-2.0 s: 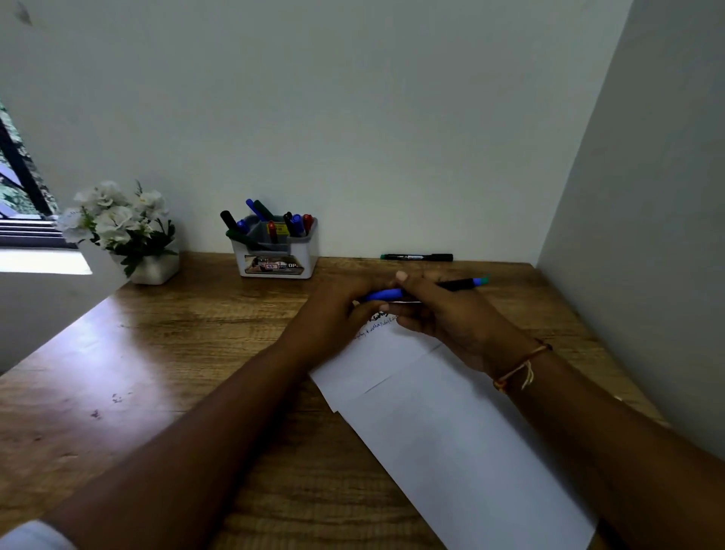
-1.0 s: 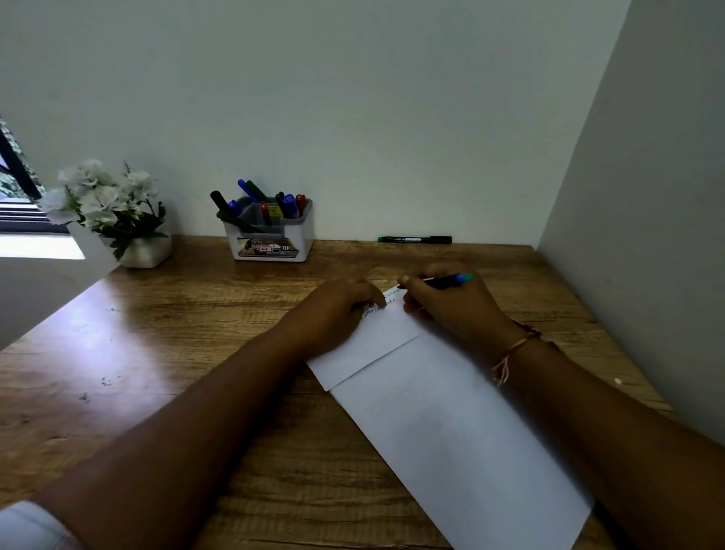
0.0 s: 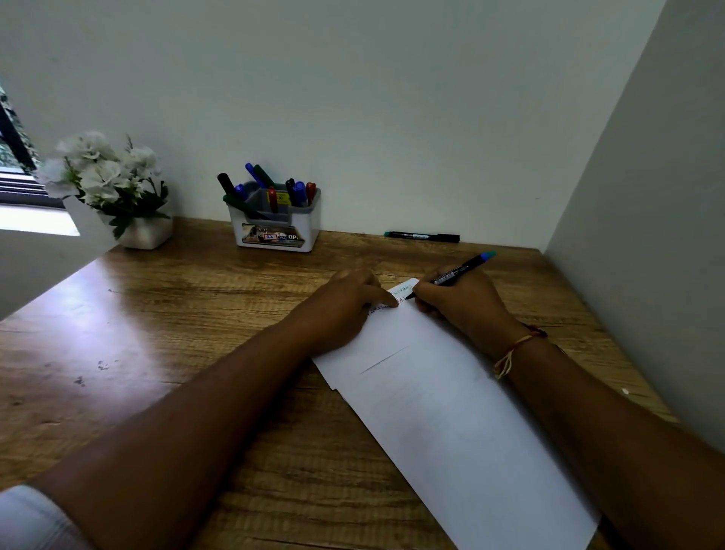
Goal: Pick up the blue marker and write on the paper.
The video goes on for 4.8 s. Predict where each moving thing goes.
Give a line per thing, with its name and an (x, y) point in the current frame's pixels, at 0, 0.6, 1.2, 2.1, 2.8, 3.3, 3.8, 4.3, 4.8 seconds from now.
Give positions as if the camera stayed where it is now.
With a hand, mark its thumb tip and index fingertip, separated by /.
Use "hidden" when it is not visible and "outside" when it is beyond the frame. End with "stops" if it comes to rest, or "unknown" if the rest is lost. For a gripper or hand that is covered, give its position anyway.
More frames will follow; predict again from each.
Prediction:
blue marker with dark barrel: (451, 276) (453, 274) (453, 275) (456, 274) (458, 273) (461, 273) (464, 270) (463, 255) (452, 260)
left hand: (367, 299)/(398, 297) (366, 300)/(396, 298) (368, 299)/(397, 298) (368, 298)/(398, 297) (370, 299)/(397, 298) (368, 299)/(397, 298) (367, 296)/(396, 288) (369, 275)/(367, 229) (377, 281)/(378, 235)
right hand: (421, 287)/(421, 300) (422, 286)/(423, 301) (423, 287)/(425, 299) (427, 288)/(432, 301) (428, 287)/(435, 301) (432, 285)/(434, 298) (434, 282)/(434, 295) (444, 240)/(427, 251) (432, 244)/(412, 257)

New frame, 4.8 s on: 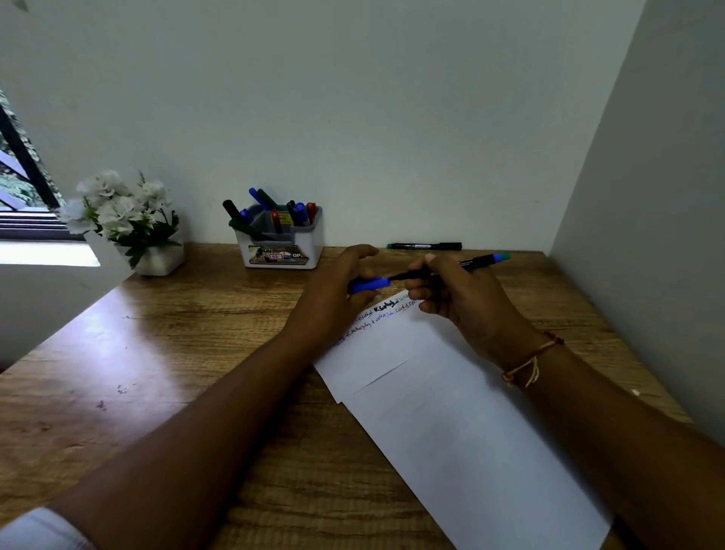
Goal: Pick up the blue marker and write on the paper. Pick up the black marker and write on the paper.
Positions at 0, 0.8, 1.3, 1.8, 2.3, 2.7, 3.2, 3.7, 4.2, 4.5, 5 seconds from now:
blue marker with dark barrel: (449, 269) (421, 278) (328, 220) (273, 196) (280, 215) (285, 228) stops
blue marker cap: (369, 285) (370, 287) (294, 221) (247, 174) (269, 200) (284, 218) stops
black marker with green end: (425, 246) (425, 246) (425, 246) (425, 246) (425, 246) (425, 246) (425, 246) (420, 254) (404, 221) (413, 262) (413, 305)
black marker cap: (451, 246) (451, 246) (451, 246) (451, 246) (451, 246) (451, 246) (436, 251) (418, 257) (394, 265) (378, 280) (361, 306)
left hand: (378, 293)/(376, 249) (379, 293)/(378, 256) (315, 223)/(302, 204) (257, 178)/(240, 164) (279, 221)/(283, 205) (330, 278)/(332, 270) (340, 291)/(339, 281) (343, 290)/(343, 278) (356, 262)/(362, 265) (357, 295)/(365, 283) (357, 317)/(349, 304)
right hand: (428, 254)/(410, 269) (397, 277)/(393, 279) (400, 270)/(396, 285) (371, 307)/(368, 295) (368, 309)/(365, 296) (377, 291)/(378, 283) (439, 265)/(446, 248) (433, 256)/(441, 250) (388, 248)/(399, 253) (366, 283)/(362, 279) (368, 291)/(357, 298)

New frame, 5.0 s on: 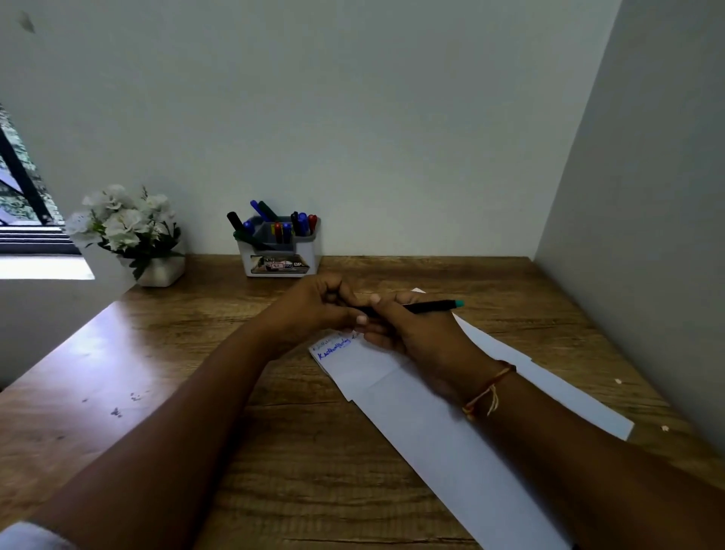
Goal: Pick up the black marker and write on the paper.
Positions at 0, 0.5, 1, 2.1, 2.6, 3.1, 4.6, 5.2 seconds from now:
black marker with green end: (413, 308) (385, 332) (381, 328) (373, 334) (375, 332) (375, 331) (381, 328) (384, 326)
black marker cap: (365, 311) (335, 308) hidden (313, 331) stops
left hand: (362, 321)/(354, 309) (329, 310)/(341, 302) (333, 340)/(342, 330) (327, 354)/(339, 330) stops
right hand: (373, 296)/(363, 303) (349, 311)/(342, 317) (339, 318)/(335, 345) (338, 352)/(340, 362) (341, 351)/(348, 361) (343, 349)/(347, 359) (348, 348)/(352, 358) (351, 343)/(356, 354)

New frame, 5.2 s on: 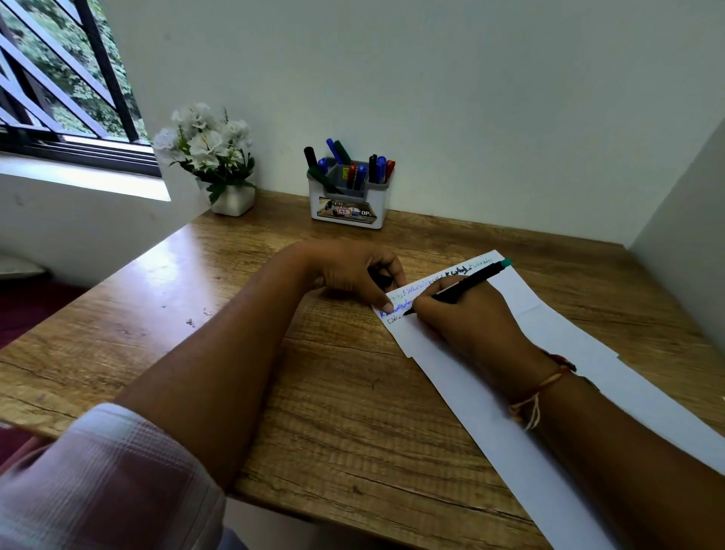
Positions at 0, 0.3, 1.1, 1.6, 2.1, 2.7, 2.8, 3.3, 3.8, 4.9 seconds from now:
black marker with green end: (458, 289) (459, 289) (448, 295) (479, 277) (501, 252) (491, 256) (486, 257) (473, 259) (477, 259) (447, 140)
black marker cap: (381, 278) (381, 279) (379, 277) (382, 271) (412, 243) (412, 253) (414, 255) (428, 259) (435, 255) (473, 104)
left hand: (392, 309)/(405, 286) (392, 309)/(405, 287) (390, 309)/(405, 287) (393, 295)/(403, 273) (406, 253)/(411, 240) (407, 264)/(416, 249) (408, 266)/(415, 251) (419, 266)/(425, 256) (426, 261)/(434, 254) (381, 219)/(371, 197)
right hand: (418, 300)/(422, 313) (418, 301)/(424, 313) (409, 309)/(413, 319) (436, 280)/(437, 287) (489, 233)/(462, 238) (477, 237)/(454, 245) (473, 240)/(449, 247) (460, 239)/(449, 256) (459, 246)/(453, 252) (441, 144)/(447, 141)

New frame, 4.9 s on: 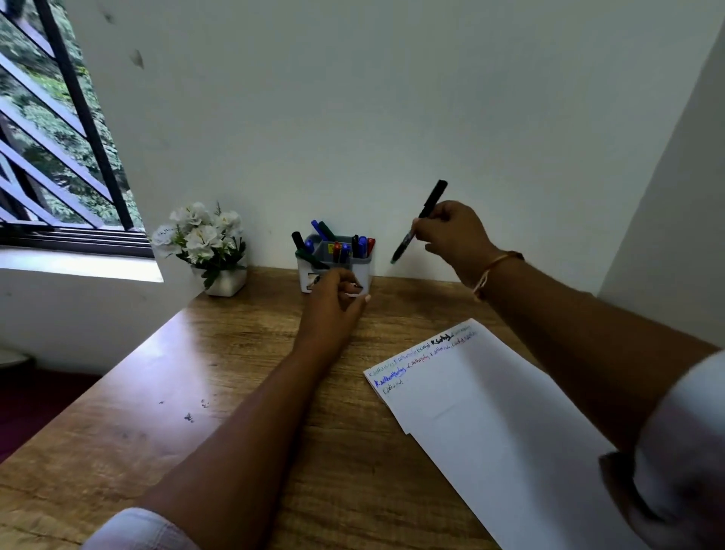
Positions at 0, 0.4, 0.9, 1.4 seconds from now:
black marker with green end: (419, 221) (385, 219) (374, 223) (371, 233)
black marker cap: (437, 192) (396, 200) (383, 204) (373, 216)
right hand: (414, 225)/(419, 222) (379, 220)/(382, 217) (376, 211)/(379, 211) (370, 224)/(377, 221)

